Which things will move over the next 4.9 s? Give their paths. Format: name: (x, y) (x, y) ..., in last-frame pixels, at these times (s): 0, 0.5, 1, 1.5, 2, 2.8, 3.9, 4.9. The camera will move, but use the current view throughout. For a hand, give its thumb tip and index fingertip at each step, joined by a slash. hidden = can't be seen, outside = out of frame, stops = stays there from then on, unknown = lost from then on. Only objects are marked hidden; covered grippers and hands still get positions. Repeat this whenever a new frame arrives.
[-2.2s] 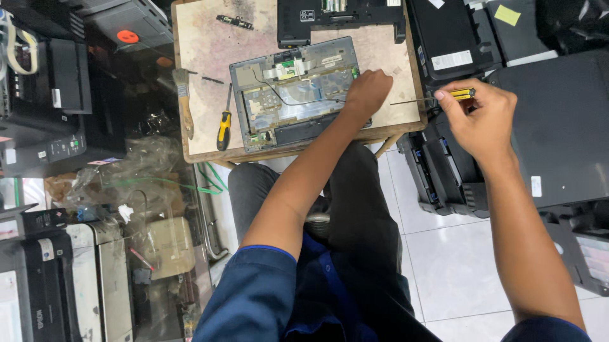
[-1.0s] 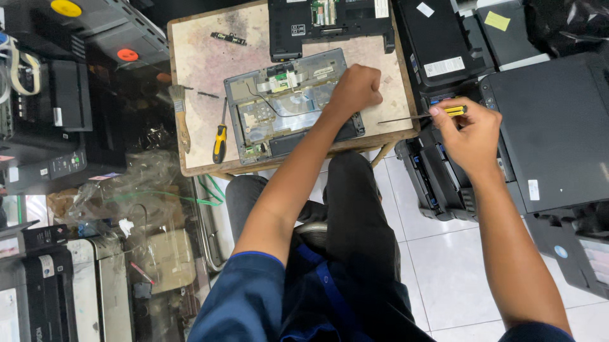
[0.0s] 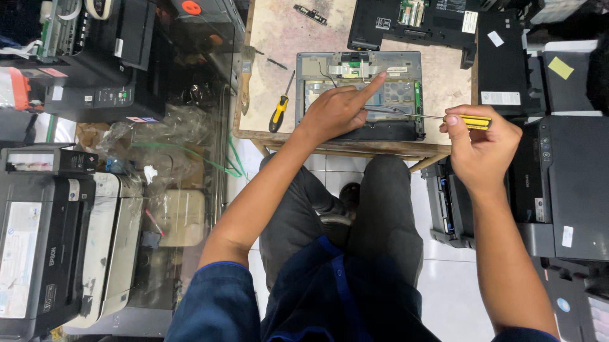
long thin screwdriver with yellow striped handle: (438, 118) (431, 119) (431, 116) (430, 116) (412, 121) (412, 95) (381, 22) (383, 21)
left hand: (358, 107)/(382, 77) (361, 112)/(379, 83) (358, 110)/(376, 85) (358, 111)/(376, 86) (357, 116)/(378, 91) (356, 106)/(367, 79) (344, 75)/(344, 51) (344, 76)/(344, 51)
right hand: (451, 113)/(450, 115) (445, 114)/(446, 116) (445, 111)/(444, 114) (446, 111)/(446, 115) (419, 124)/(419, 121) (428, 87)/(424, 89) (384, 6)/(389, 13) (389, 2)/(394, 11)

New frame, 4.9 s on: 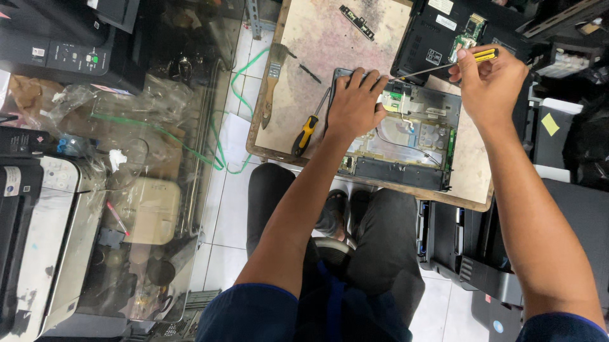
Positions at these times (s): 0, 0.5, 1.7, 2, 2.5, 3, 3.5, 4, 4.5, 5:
long thin screwdriver with yellow striped handle: (447, 66) (446, 65) (458, 74) (459, 76) (453, 78) (445, 92) (441, 105) (446, 117) (452, 129) (452, 128)
left hand: (379, 104)/(385, 77) (379, 104)/(385, 76) (384, 101)/(384, 77) (383, 102)/(387, 88) (385, 101)/(384, 98) (379, 104)/(388, 102) (384, 105)/(385, 102) (383, 109)/(384, 108) (386, 110)/(388, 108) (383, 108)/(384, 104)
right hand: (462, 48)/(463, 58) (460, 47)/(462, 56) (479, 53)/(476, 68) (481, 55)/(479, 68) (470, 57)/(469, 70) (457, 75)/(462, 99) (456, 94)/(454, 105) (463, 110)/(461, 124) (474, 123)/(469, 136) (471, 125)/(470, 137)

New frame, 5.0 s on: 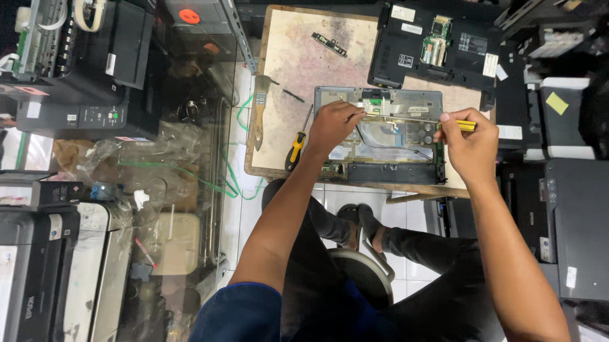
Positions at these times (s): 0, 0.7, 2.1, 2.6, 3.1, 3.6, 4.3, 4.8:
long thin screwdriver with yellow striped handle: (426, 121) (419, 131) (406, 137) (405, 140) (408, 139) (412, 126) (416, 97) (411, 73)
left hand: (364, 114)/(364, 111) (361, 119)/(356, 126) (357, 117)/(351, 119) (353, 118)/(349, 122) (353, 121)/(348, 122) (355, 115)/(354, 123) (364, 113)/(363, 97) (364, 112)/(367, 93)
right hand: (444, 115)/(446, 126) (431, 129)/(432, 133) (418, 136)/(418, 143) (420, 135)/(417, 143) (425, 136)/(423, 145) (425, 119)/(426, 132) (426, 88)/(429, 95) (419, 59)/(423, 67)

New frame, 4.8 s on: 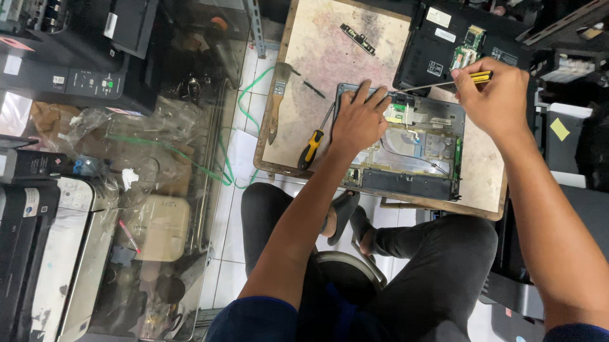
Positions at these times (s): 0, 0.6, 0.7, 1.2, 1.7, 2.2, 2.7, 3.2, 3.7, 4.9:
long thin screwdriver with yellow striped handle: (444, 84) (445, 81) (445, 81) (444, 80) (439, 69) (435, 72) (445, 71) (431, 67) (436, 69) (439, 75)
right hand: (456, 70)/(458, 79) (458, 67)/(461, 77) (457, 67)/(461, 77) (455, 64)/(460, 76) (465, 35)/(477, 47) (451, 58)/(457, 62) (458, 44)/(486, 63) (438, 66)/(441, 56) (445, 57)/(454, 59) (448, 59)/(450, 66)

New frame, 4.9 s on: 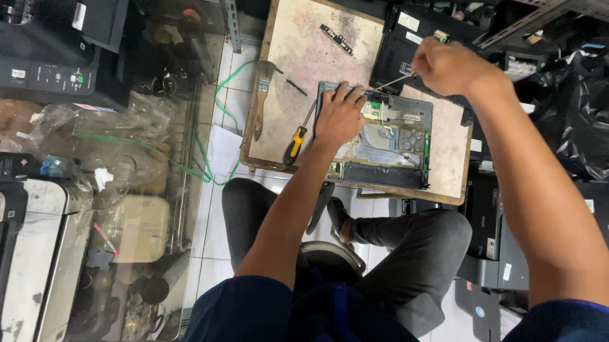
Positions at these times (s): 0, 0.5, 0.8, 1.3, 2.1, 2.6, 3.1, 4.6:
right hand: (417, 61)/(419, 67) (414, 62)/(424, 63) (405, 75)/(405, 82) (414, 76)/(417, 79) (424, 53)/(437, 53) (420, 66)/(422, 67) (411, 61)/(413, 69) (404, 74)/(417, 86)

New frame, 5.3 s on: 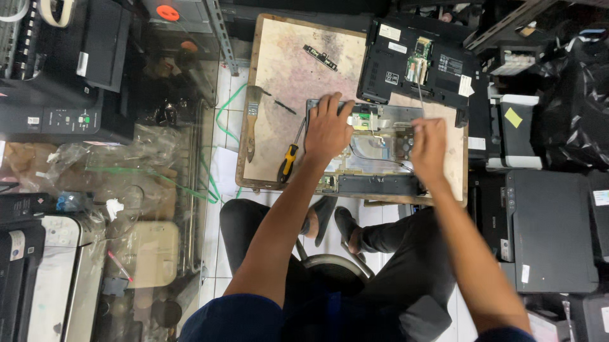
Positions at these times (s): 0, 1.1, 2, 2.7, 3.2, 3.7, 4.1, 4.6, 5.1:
long thin screwdriver with yellow striped handle: (422, 114) (428, 119) (425, 124) (420, 125) (417, 128) (409, 124) (403, 124) stops
small narrow black circuit board strip: (321, 57) (321, 57) (321, 57) (321, 57) (323, 56) (315, 51) (336, 74) (365, 106) (354, 106)
left hand: (346, 124)/(352, 102) (349, 146)/(348, 128) (336, 139)/(342, 131) (339, 142)/(344, 137) (305, 68)/(322, 43) (308, 64)/(304, 55) (330, 68)/(334, 61) (356, 114)/(364, 101) (348, 111)/(347, 100)
right hand: (419, 126)/(411, 123) (404, 151)/(405, 138) (404, 149)/(406, 134) (399, 148)/(404, 134) (398, 148)/(403, 135) (397, 143)/(402, 132) (396, 143)/(399, 137) (398, 144)/(399, 140) (409, 138)/(407, 130)

